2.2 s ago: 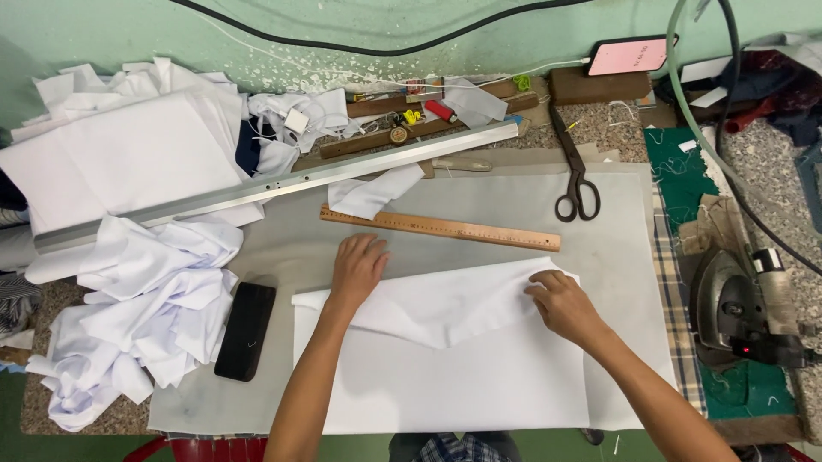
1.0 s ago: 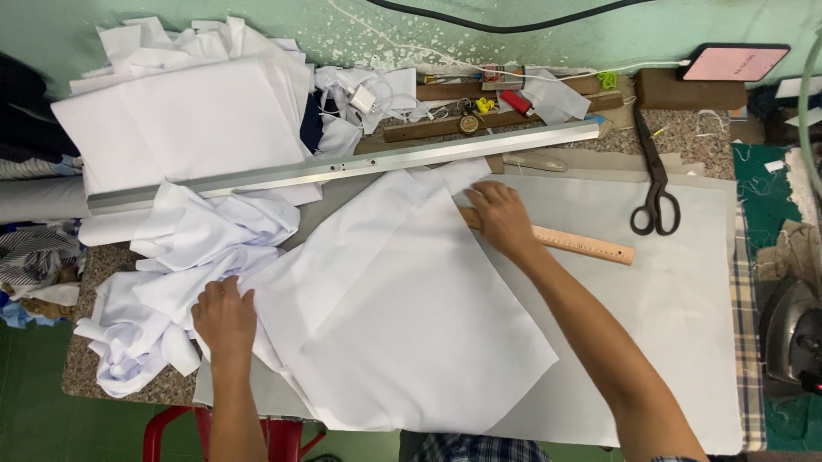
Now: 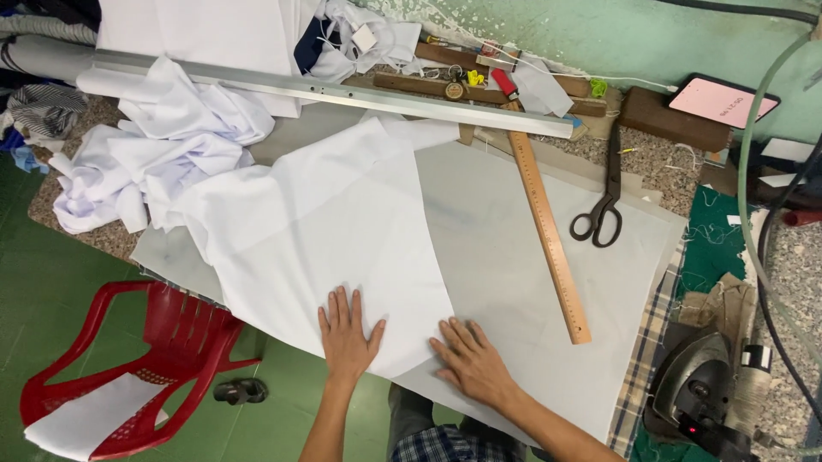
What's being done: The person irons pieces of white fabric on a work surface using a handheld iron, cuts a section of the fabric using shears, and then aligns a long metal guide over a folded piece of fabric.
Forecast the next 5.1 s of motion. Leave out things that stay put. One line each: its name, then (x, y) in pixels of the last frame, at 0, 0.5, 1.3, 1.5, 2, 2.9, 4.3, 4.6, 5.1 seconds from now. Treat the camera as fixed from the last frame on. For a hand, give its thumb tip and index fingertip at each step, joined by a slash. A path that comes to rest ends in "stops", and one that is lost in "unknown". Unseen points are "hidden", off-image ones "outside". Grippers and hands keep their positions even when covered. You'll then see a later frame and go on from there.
large dark tailor's shears: (610, 190) (610, 190) (609, 256) (582, 333) (538, 416) (480, 425) (464, 388) (462, 384) (458, 367)
left hand: (382, 321)/(355, 290) (400, 230)/(386, 208) (485, 360)/(470, 319) (523, 461)/(533, 434) (465, 358)/(442, 321) (452, 358)/(451, 363) stops
right hand: (434, 374)/(429, 337) (557, 248)/(566, 237) (588, 295)/(607, 287) (577, 367)/(566, 348) outside/(541, 446) outside/(479, 460) (466, 431)/(466, 427) (461, 430)/(466, 437) (458, 407)/(460, 408)

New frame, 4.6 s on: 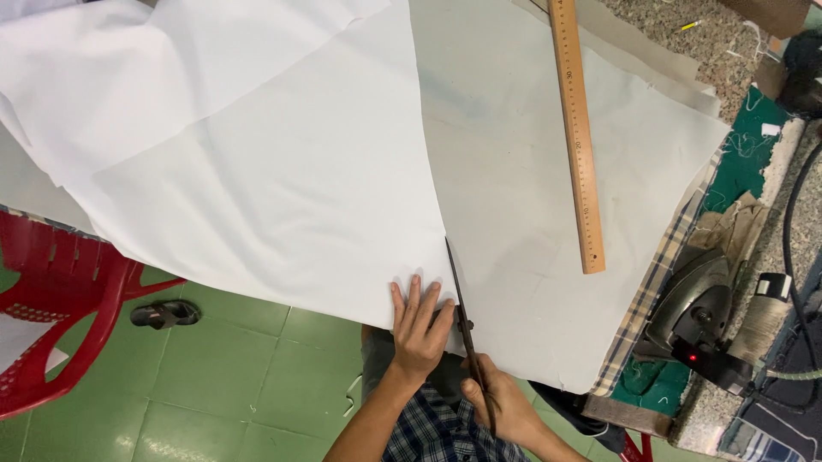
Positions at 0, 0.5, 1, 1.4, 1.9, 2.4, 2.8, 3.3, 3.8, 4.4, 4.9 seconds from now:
white fabric garment piece: (257, 148) (252, 147) (247, 147) (244, 144) (242, 140) (242, 140) (237, 137) (265, 152) (280, 181) (275, 170) (282, 168)
large dark tailor's shears: (466, 329) (465, 311) (465, 307) (455, 280) (454, 267) (453, 261) (447, 248) (531, 270) (503, 293) (483, 283) (471, 305)
left hand: (450, 301)/(452, 303) (449, 302)/(451, 304) (450, 306)/(450, 306) (449, 312)/(447, 307) (450, 310)/(446, 309) (446, 307)/(445, 308) (445, 308)/(444, 307) (424, 251)/(393, 205) (428, 291)/(404, 241) (356, 84)/(334, 46) (427, 252)/(417, 253)
right hand: (463, 379)/(460, 378) (463, 357)/(454, 348) (464, 355)/(453, 343) (448, 329)/(445, 326) (450, 314)/(445, 314) (452, 307)/(446, 312) (443, 293)/(444, 306) (531, 314)/(502, 308) (509, 341)/(485, 323) (475, 329)/(457, 320) (472, 354)/(454, 342)

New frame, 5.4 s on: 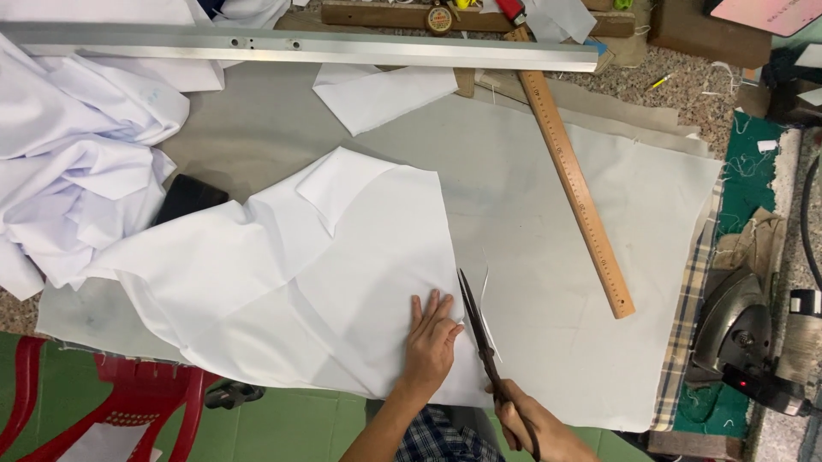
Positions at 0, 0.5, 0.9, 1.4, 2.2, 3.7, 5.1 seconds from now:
white fabric garment piece: (321, 282) (316, 280) (317, 280) (315, 279) (317, 282) (329, 296) (306, 300)
large dark tailor's shears: (488, 355) (468, 329) (467, 327) (460, 302) (455, 279) (645, 226) (648, 238)
left hand: (462, 326)/(454, 329) (459, 329)/(454, 330) (459, 331)/(451, 334) (454, 332)/(449, 335) (450, 332)/(444, 337) (453, 319)/(446, 301) (286, 56)/(291, 46)
right hand: (498, 398)/(478, 401) (469, 375)/(461, 372) (474, 375)/(462, 374) (457, 347)/(454, 346) (454, 323)/(455, 334) (606, 265)/(625, 235) (306, 379)/(312, 336)

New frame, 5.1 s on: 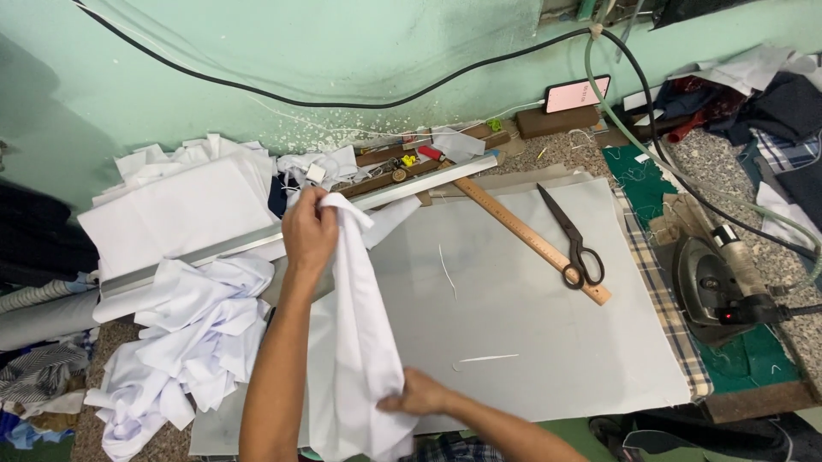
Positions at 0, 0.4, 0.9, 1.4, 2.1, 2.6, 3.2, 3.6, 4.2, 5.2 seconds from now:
white fabric garment piece: (362, 334) (396, 219) (410, 311) (398, 336) (397, 342) (401, 349) (391, 354) (391, 343) stops
large dark tailor's shears: (574, 237) (574, 237) (574, 237) (574, 237) (574, 237) (575, 228) (574, 222) (578, 214) stops
metal steam iron: (710, 282) (710, 282) (710, 282) (710, 282) (710, 282) (710, 282) (710, 282) (710, 282) (719, 283) (793, 363)
left hand: (325, 204)/(326, 200) (205, 201)/(189, 204) (261, 362)/(264, 349) (358, 345)/(342, 326) (350, 330)/(329, 309) (404, 317)/(381, 300) (407, 299)/(383, 294) (406, 300)/(385, 284) (652, 362)/(621, 328) (517, 343)/(483, 323)
right hand: (379, 408)/(378, 385) (549, 256)/(543, 239) (475, 420)/(474, 415) (497, 405)/(497, 371) (460, 427)/(464, 384) (583, 284)/(584, 267) (602, 262)/(593, 238) (538, 376)/(521, 349) (740, 304)/(769, 274) (783, 350)/(810, 350)

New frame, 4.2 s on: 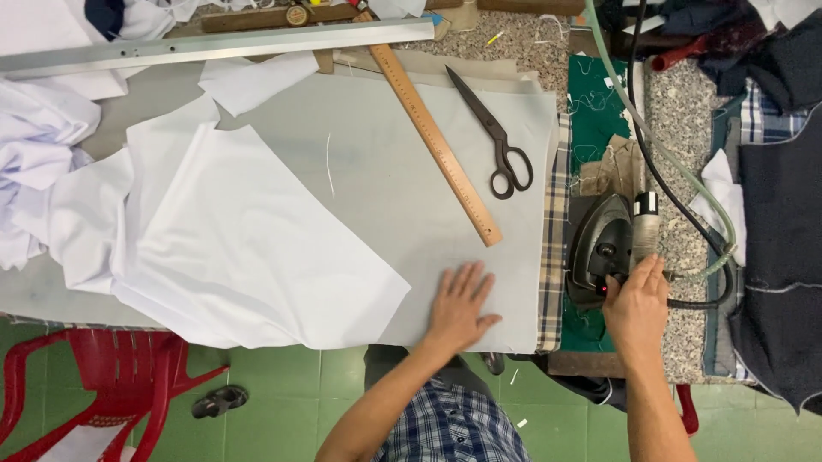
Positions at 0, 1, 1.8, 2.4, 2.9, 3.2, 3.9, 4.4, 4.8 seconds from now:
metal steam iron: (606, 250) (626, 344) (378, 189) (474, 298) (406, 252) (325, 225) (525, 339) (600, 255) (596, 261)
left hand: (504, 314)/(493, 273) (374, 268)/(344, 239) (358, 261)/(324, 239) (418, 306)/(387, 270) (272, 180)/(256, 154) (256, 170)/(249, 142) (311, 211)/(277, 184) (407, 266)/(373, 240) (414, 311)/(378, 288)
right hand: (612, 278)/(654, 256) (621, 334)/(646, 338) (352, 173)/(374, 161) (464, 293)/(480, 282) (372, 258)/(390, 233) (273, 223)/(296, 212) (522, 325)/(542, 324) (589, 224)/(626, 194) (512, 177)/(517, 141)

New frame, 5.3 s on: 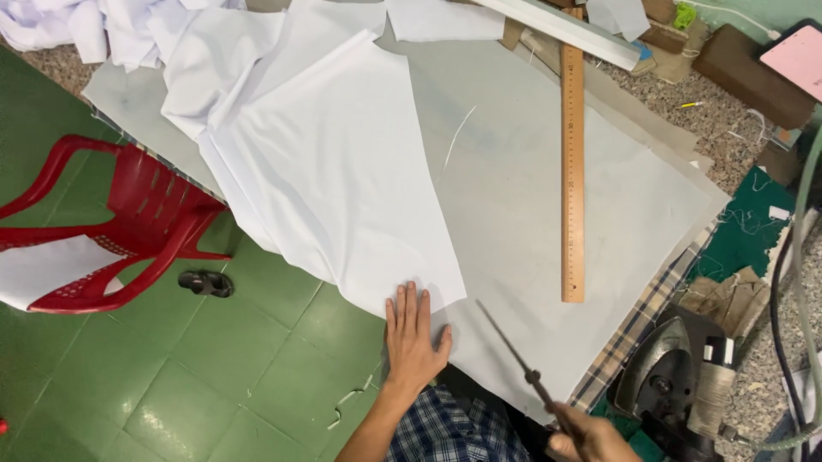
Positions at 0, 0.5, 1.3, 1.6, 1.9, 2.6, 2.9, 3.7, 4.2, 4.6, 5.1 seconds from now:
white fabric garment piece: (327, 167) (322, 173) (328, 184) (328, 186) (329, 185) (330, 186) (328, 185) (323, 180) stops
large dark tailor's shears: (533, 379) (496, 373) (485, 358) (482, 356) (483, 357) (476, 330) (477, 324) (464, 294) (459, 283) (455, 267) (451, 259)
left hand: (448, 326)/(425, 291) (450, 302)/(446, 291) (459, 306)/(458, 304) (457, 305)/(457, 304) (458, 303)/(458, 304) (460, 305)/(459, 302) (458, 305)/(456, 303) (452, 311)/(453, 306) (451, 312)/(450, 308) (449, 313)/(450, 310) (446, 314)/(449, 315)
right hand: (554, 427)/(550, 406) (515, 412)/(493, 417) (486, 404)/(484, 403) (482, 401)/(483, 402) (483, 402)/(481, 408) (479, 377)/(477, 376) (483, 371)/(481, 368) (466, 337)/(466, 337) (458, 327)/(457, 328) (451, 309)/(457, 314) (450, 299)/(453, 305)

